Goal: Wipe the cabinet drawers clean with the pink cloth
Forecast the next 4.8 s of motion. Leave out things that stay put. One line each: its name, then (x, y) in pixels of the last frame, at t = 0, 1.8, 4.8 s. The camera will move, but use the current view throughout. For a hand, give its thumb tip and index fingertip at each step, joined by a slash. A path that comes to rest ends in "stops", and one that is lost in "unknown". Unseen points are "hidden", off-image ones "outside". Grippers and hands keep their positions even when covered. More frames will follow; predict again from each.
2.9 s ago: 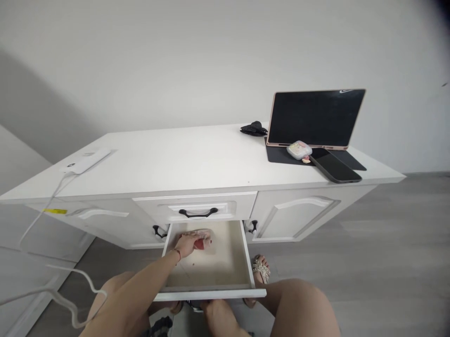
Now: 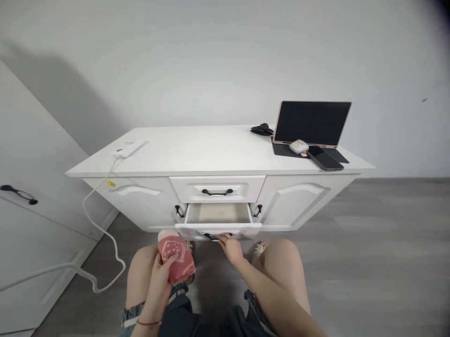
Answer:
pink patterned cloth: (176, 256) (212, 223) (189, 233)
left hand: (178, 252)/(171, 247) (216, 234)/(226, 229) (195, 231)/(189, 231)

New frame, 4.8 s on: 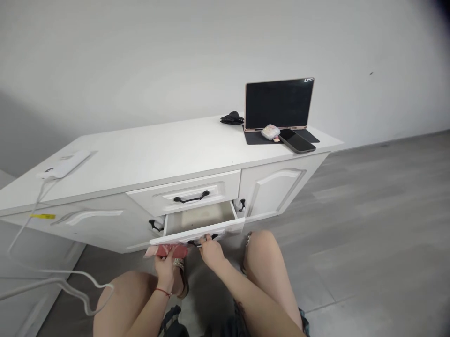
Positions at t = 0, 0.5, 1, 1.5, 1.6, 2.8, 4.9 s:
pink patterned cloth: (169, 251) (186, 243) (175, 245) (152, 251) (149, 250) (149, 253) hidden
white drawer with black handle: (200, 230) (199, 229) (201, 228) (196, 223) (196, 222) (194, 218) (193, 218)
left hand: (176, 246)/(169, 248) (191, 239)/(185, 236) (169, 245)/(168, 240) (144, 253)/(144, 250) (141, 253)/(141, 249) (142, 250)/(144, 246) unknown
right hand: (203, 247)/(201, 242) (209, 247)/(205, 239) (208, 248)/(203, 241) (202, 235)/(202, 233) (201, 231)/(202, 230) (199, 233)/(196, 222) (254, 245)/(258, 230)

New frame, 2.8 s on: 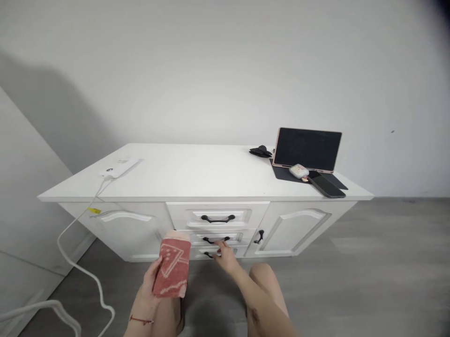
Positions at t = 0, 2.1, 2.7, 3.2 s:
pink patterned cloth: (173, 266) hidden (163, 298) (158, 304)
right hand: (216, 256)/(214, 243) (276, 284)/(280, 267) (277, 286)/(281, 269) (274, 284)/(274, 269)

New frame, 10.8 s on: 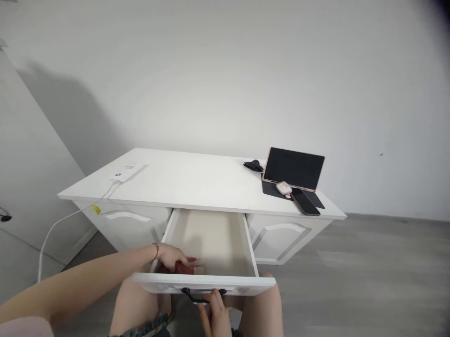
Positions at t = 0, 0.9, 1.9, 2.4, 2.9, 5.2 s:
pink patterned cloth: hidden (173, 238) (263, 266) (246, 262) (233, 259) hidden
white drawer with black handle: (207, 262) (204, 266) (202, 247) (204, 246) (206, 244) hidden
right hand: (203, 305)/(201, 301) (201, 302)/(200, 300) (236, 253)/(235, 245) unknown

